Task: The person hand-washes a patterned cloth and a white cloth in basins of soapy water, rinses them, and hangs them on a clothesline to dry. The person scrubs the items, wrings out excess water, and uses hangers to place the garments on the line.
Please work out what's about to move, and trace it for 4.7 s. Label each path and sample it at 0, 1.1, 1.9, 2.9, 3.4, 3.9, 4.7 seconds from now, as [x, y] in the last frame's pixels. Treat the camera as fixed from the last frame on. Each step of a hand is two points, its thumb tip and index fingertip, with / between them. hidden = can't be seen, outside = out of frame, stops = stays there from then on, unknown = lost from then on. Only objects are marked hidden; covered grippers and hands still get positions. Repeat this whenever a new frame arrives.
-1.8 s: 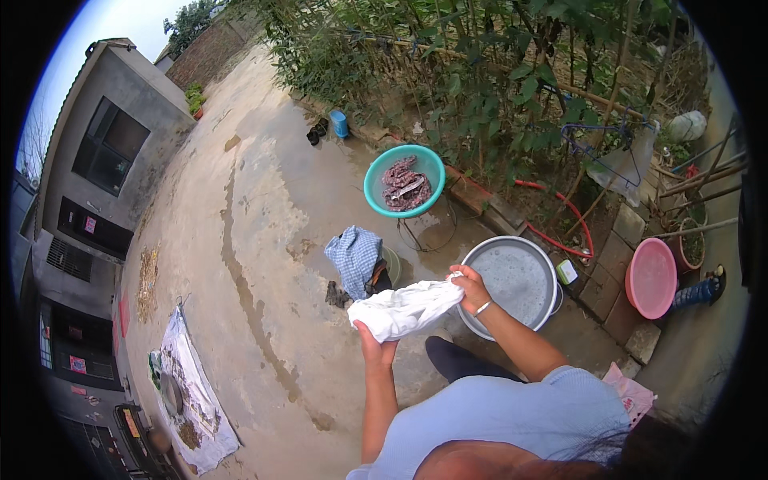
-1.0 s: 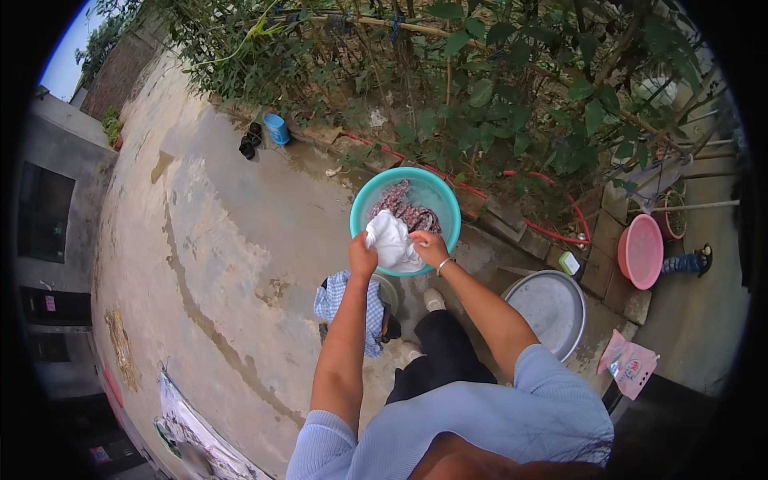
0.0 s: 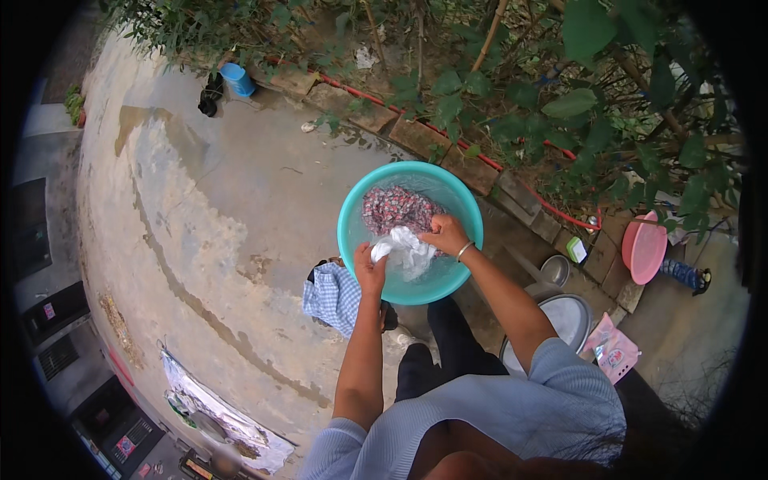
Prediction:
white cloth: [406, 251] [390, 245] stops
red floral patterned garment: [398, 210] [413, 240] [414, 221] [402, 235] [410, 219] [407, 222] [398, 260]
left hand: [385, 256]/[378, 245] [369, 251]/[379, 241] [406, 249]/[393, 220] [385, 241]/[394, 233] [413, 257]/[394, 234] [404, 248]/[395, 245] [252, 283]/[264, 284]
right hand: [423, 238]/[438, 234] [451, 238]/[447, 219] [417, 249]/[410, 219] [402, 260]/[409, 252] [418, 251]/[410, 218] [426, 227]/[430, 221] [446, 260]/[443, 246]

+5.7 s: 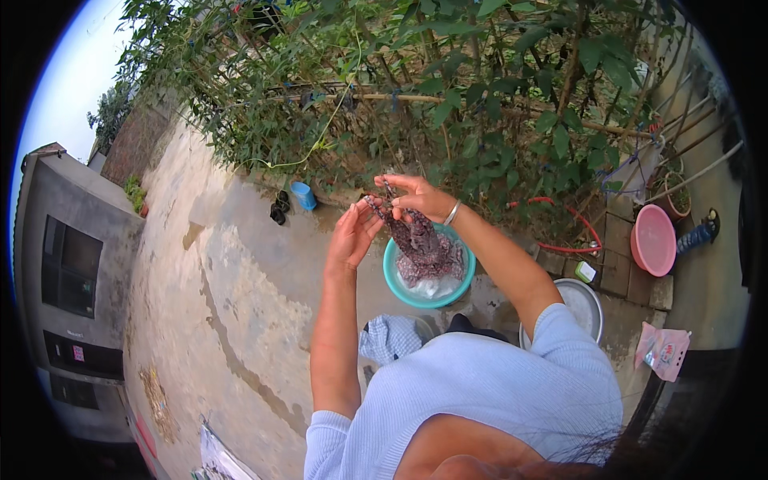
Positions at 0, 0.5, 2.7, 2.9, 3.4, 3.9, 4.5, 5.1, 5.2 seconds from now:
red floral patterned garment: [420, 241] [418, 256] [355, 177] [389, 213] [339, 188] [423, 244] [431, 254] [431, 256] [431, 249]
left hand: [349, 203]/[371, 200] [356, 193]/[377, 178] [136, 133]/[141, 100] [249, 171]/[256, 150] [80, 126]/[90, 88] [403, 262]/[390, 240] [433, 280]/[424, 261] [432, 281]/[423, 261] [433, 274]/[420, 249]
right hand: [395, 203]/[379, 188] [386, 206]/[389, 195] outside [425, 80]/[429, 63] outside [443, 236]/[449, 236] [437, 275]/[433, 259] [438, 273]/[437, 265] [440, 270]/[442, 265]

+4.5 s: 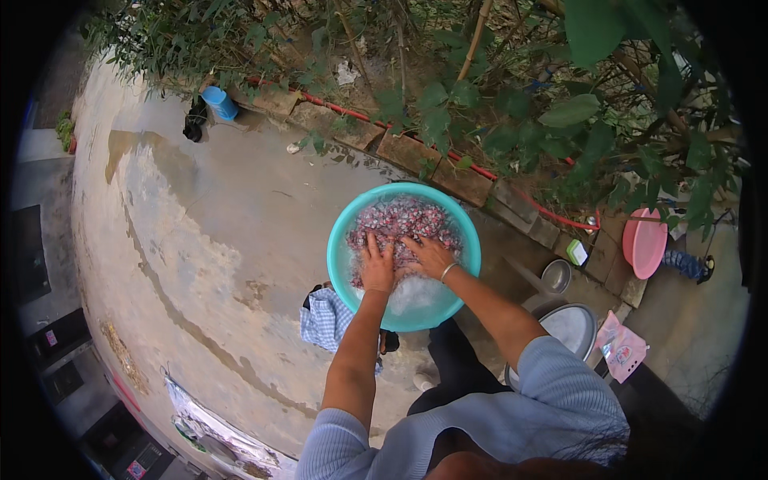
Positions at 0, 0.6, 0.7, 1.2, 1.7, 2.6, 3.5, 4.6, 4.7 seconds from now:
white cloth: [412, 294] [412, 294] [412, 294] [412, 294] [412, 294] [412, 294] [412, 294] [411, 255] [412, 252]
red floral patterned garment: [403, 228] [403, 232] [406, 233] [422, 358] [420, 476] [331, 380] [345, 332] [369, 284] [371, 285]
left hand: [403, 269]/[392, 240] [402, 274]/[389, 237] [407, 278]/[390, 236] [406, 342]/[401, 337] unknown
right hand: [410, 266]/[405, 238] [413, 262]/[411, 247] [418, 266]/[421, 255] [431, 376]/[438, 348] [385, 318]/[430, 266] outside [391, 301]/[392, 269] [442, 262]/[445, 258] [447, 252]/[445, 243]

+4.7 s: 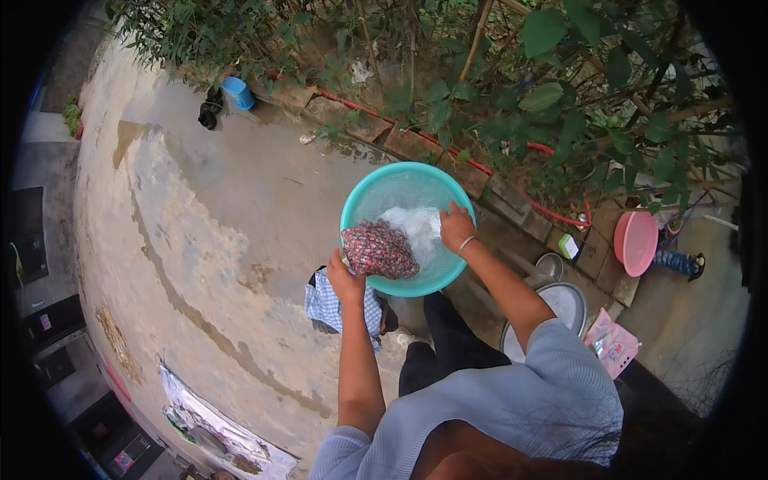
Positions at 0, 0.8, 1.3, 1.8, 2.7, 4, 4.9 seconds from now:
white cloth: [415, 227] [411, 228] [417, 231] [416, 243] [434, 259] [398, 293] [385, 325]
red floral patterned garment: [379, 250] [377, 230] [377, 230] [377, 230] [377, 230] [377, 236] [401, 265]
left hand: [356, 268]/[338, 251] [392, 232]/[413, 221] [407, 253]/[402, 250] [405, 263]/[398, 258] [395, 247]/[425, 239] [375, 278]/[390, 271] [371, 271]/[386, 250]
right hand: [446, 227]/[445, 219] [406, 262]/[414, 255] [428, 234]/[431, 204] [420, 234]/[424, 221] [437, 243]/[434, 228] [379, 230]/[381, 203] [419, 294]/[401, 245]

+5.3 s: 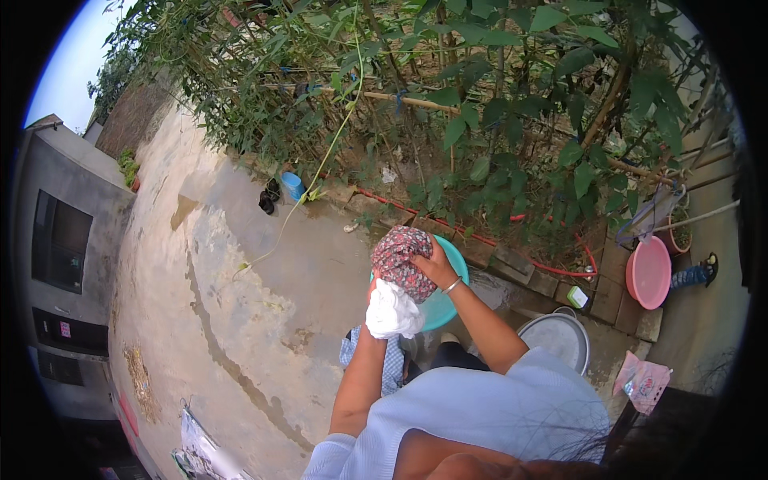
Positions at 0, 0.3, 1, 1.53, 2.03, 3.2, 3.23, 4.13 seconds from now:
white cloth: [392, 312] [406, 303] [410, 293] [410, 293] [406, 283] [199, 405] [196, 403] [138, 313]
red floral patterned garment: [403, 259] [421, 254] [422, 243] [414, 240] [411, 239] [180, 381] [177, 379] [130, 300]
left hand: [374, 273]/[394, 258] [394, 259]/[402, 271] [393, 248]/[410, 258] [391, 241]/[404, 241] [385, 236]/[395, 246] [178, 392]/[184, 385] [175, 390]/[181, 383] [127, 306]/[131, 300]
right hand: [408, 253]/[415, 235] [439, 240]/[419, 244] [429, 243]/[427, 231] [411, 242]/[412, 223] [411, 230]/[409, 223] [421, 370]/[421, 378] [422, 372]/[422, 379] [248, 255]/[248, 256]

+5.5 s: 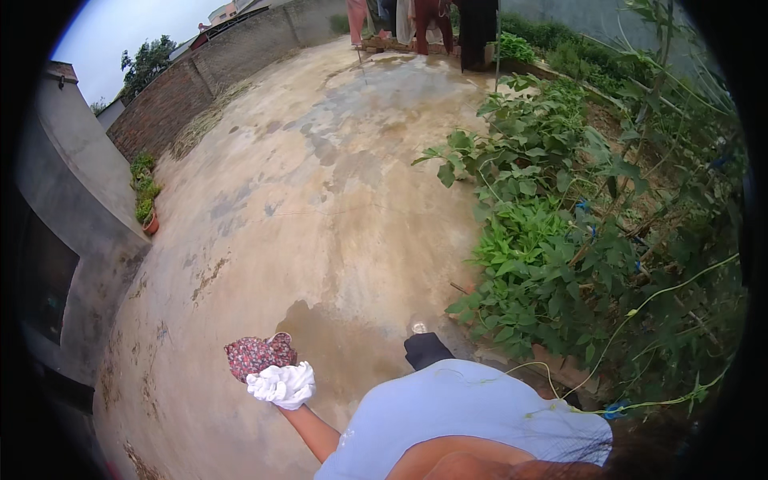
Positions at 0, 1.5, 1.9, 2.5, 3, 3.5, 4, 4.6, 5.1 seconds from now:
white cloth: [282, 385] [357, 86] [366, 76] [353, 74] [326, 81] [305, 100] [293, 114] [335, 82] [340, 55]
red floral patterned garment: [259, 355] [357, 70] [370, 62] [359, 56] [330, 65] [315, 67] [311, 70] [327, 47] [349, 45]
left hand: [256, 362]/[273, 352] [349, 72]/[358, 74] [359, 65]/[368, 66] [351, 62]/[358, 62] [320, 72]/[327, 70] [296, 96]/[299, 94] [286, 111]/[288, 110] [324, 76]/[332, 75] [335, 45]/[341, 48]
right hand: [526, 393]/[530, 398] [362, 70]/[358, 74] [376, 65]/[374, 64] [364, 52]/[363, 54] [333, 61]/[334, 63] [320, 51]/[319, 53] [316, 42]/[312, 45] [330, 39]/[326, 39] [351, 40]/[348, 39]

